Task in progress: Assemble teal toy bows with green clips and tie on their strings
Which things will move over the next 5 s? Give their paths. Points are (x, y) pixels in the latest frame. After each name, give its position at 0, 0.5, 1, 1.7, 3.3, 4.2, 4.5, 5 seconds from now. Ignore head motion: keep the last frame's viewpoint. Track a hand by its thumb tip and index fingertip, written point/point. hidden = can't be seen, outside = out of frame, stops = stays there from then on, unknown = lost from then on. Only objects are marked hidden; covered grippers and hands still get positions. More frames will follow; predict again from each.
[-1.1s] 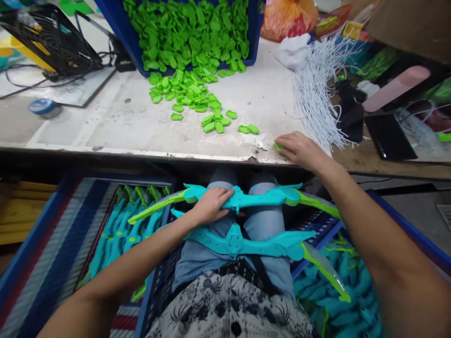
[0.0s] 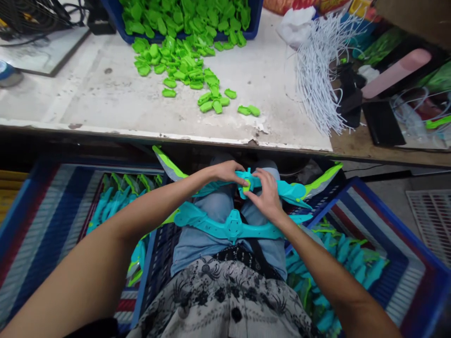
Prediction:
teal toy bow with green tips: (233, 227) (233, 227) (233, 227) (233, 227) (241, 220) (245, 219) stops
small green clip: (254, 111) (254, 111) (273, 115) (247, 184) stops
small green clip: (244, 111) (244, 111) (244, 111) (244, 111) (284, 130) (245, 221) stops
left hand: (249, 184)/(244, 180) (247, 196)/(247, 181) (242, 197)/(244, 171) (248, 170)/(249, 175) (240, 232)/(246, 202) (246, 211)/(243, 214) (251, 217)/(245, 213) (244, 217)/(246, 203)
right hand: (246, 188)/(248, 174) (261, 170)/(257, 164) (268, 118)/(268, 109) (248, 190)/(245, 183) (287, 125)/(287, 131) (247, 231)/(241, 224) (245, 225)/(247, 211) (250, 208)/(250, 198)

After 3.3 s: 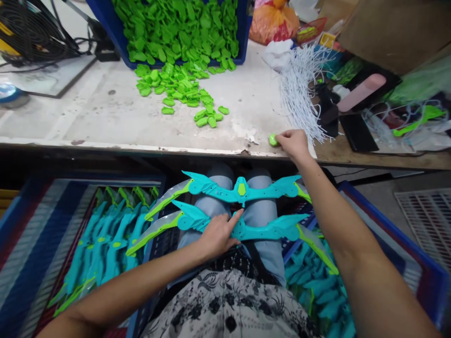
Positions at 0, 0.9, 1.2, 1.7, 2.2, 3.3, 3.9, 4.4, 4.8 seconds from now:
teal toy bow with green tips: (238, 228) (242, 227) (242, 227) (242, 227) (241, 223) (246, 234) (245, 235) (245, 237) (244, 233)
small green clip: (273, 141) (242, 228) (242, 229) (242, 230) (242, 215) hidden hidden hidden hidden
small green clip: (212, 122) (212, 122) (212, 122) (212, 122) (213, 121) (284, 148) (244, 236) stops
left hand: (238, 240)/(243, 209) (243, 218)/(240, 221) (247, 224)/(242, 221) (241, 224)/(242, 211) (238, 230)/(247, 217) (250, 226)/(246, 228) (248, 224)/(244, 226) (248, 234)/(240, 228) (249, 237)/(241, 229)
right hand: (275, 136)/(276, 141) (245, 238)/(238, 231) (242, 232)/(244, 218) (247, 215)/(246, 205) (211, 124)/(212, 121) (283, 155)/(281, 150) (248, 243)/(240, 235) (247, 244)/(243, 235) (242, 238)/(248, 213)

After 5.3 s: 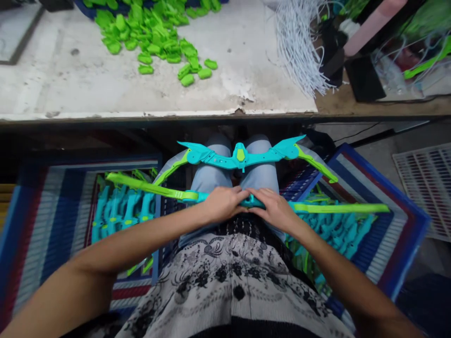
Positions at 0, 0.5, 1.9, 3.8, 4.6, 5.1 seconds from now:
teal toy bow with green tips: (248, 200) (243, 187) (250, 185) (232, 189) (228, 199) (228, 199)
small green clip: hidden (244, 188) (250, 183) (229, 186) hidden hidden
white string: hidden hidden (317, 149) (236, 219) (244, 213) (244, 213)
white string: hidden hidden (330, 154) (297, 167) (291, 153) (292, 146)
left hand: (246, 206)/(249, 192) (244, 184)/(246, 164) (304, 205)/(305, 200) unknown
right hand: (250, 207)/(246, 189) (309, 91)/(303, 94) (345, 202)/(342, 203) (333, 224)/(330, 227) (340, 179)/(338, 178) (324, 182)/(324, 177)

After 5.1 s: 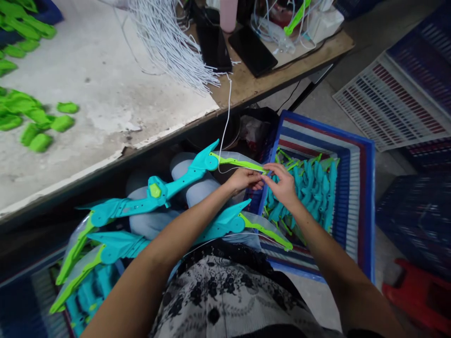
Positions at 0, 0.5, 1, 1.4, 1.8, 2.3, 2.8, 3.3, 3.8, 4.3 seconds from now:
teal toy bow with green tips: (156, 192) (160, 191) (165, 190) (176, 179) (177, 178) (179, 178) (181, 180) (139, 204) (142, 204) (121, 222)
small green clip: (155, 190) (157, 189) (161, 189) hidden hidden hidden hidden hidden hidden (120, 218)
white string: (221, 150) (174, 196) (231, 189) (234, 194) (177, 212) (164, 209) (165, 208) (165, 219) (158, 215) (165, 220)
left hand: (265, 177)/(262, 181) (3, 241)/(16, 252) (141, 252)/(151, 241) (144, 250)/(149, 251) outside outside outside outside outside outside
right hand: (263, 174)/(262, 168) (263, 173)/(274, 151) (174, 201)/(164, 193) (142, 203)/(127, 194) (150, 198)/(143, 194) (150, 198)/(145, 192) (154, 198)/(149, 192) outside outside outside

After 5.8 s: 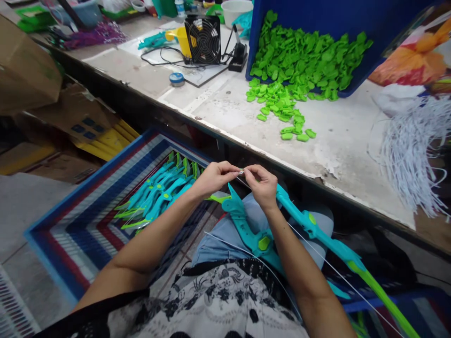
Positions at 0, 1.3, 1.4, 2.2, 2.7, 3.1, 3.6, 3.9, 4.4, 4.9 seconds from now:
teal toy bow with green tips: (263, 245) (267, 252) (267, 253) (266, 253) (266, 252) (275, 273) (274, 270) (273, 272) (265, 275) (268, 270)
white string: (262, 262) (262, 260) (259, 258) (255, 259) (255, 261) (233, 279) (239, 269) (240, 266) (242, 266) (249, 247)
white string: (324, 260) (277, 230) stops
left hand: (243, 174)/(243, 174) (209, 236)/(208, 238) (212, 237)/(212, 239) (220, 225)/(219, 231) (218, 220)/(217, 223) (195, 203)/(195, 203) (199, 184)/(199, 186) (203, 181)/(202, 178) (208, 178)/(209, 174) (224, 181)/(230, 182)
right hand: (246, 171)/(243, 173) (214, 196)/(210, 190) (208, 199)/(206, 189) (213, 203)/(212, 189) (214, 202)/(212, 189) (219, 211)/(216, 199) (218, 210)/(217, 197) (219, 210)/(217, 198) (211, 176)/(211, 177) unknown

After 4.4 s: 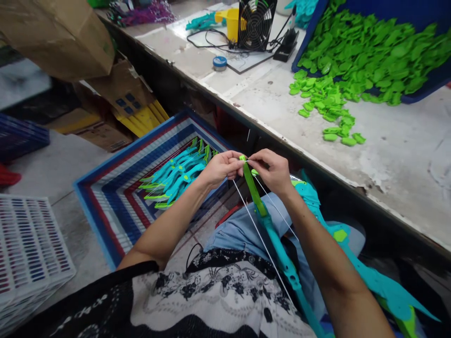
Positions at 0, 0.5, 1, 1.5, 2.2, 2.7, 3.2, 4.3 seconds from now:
teal toy bow with green tips: (288, 268) (290, 264) (290, 260) (296, 265) (302, 265) (302, 264) (301, 267) (300, 272)
white string: (268, 253) (273, 238) (274, 240) (276, 237) (291, 248) (293, 251) (288, 246) (274, 244)
left hand: (248, 162)/(245, 160) (261, 168)/(266, 171) (254, 149)/(252, 150) (264, 159)/(256, 161) (266, 154)/(261, 157) (266, 152)/(264, 157) (268, 159)/(265, 158) (261, 163)/(261, 167)

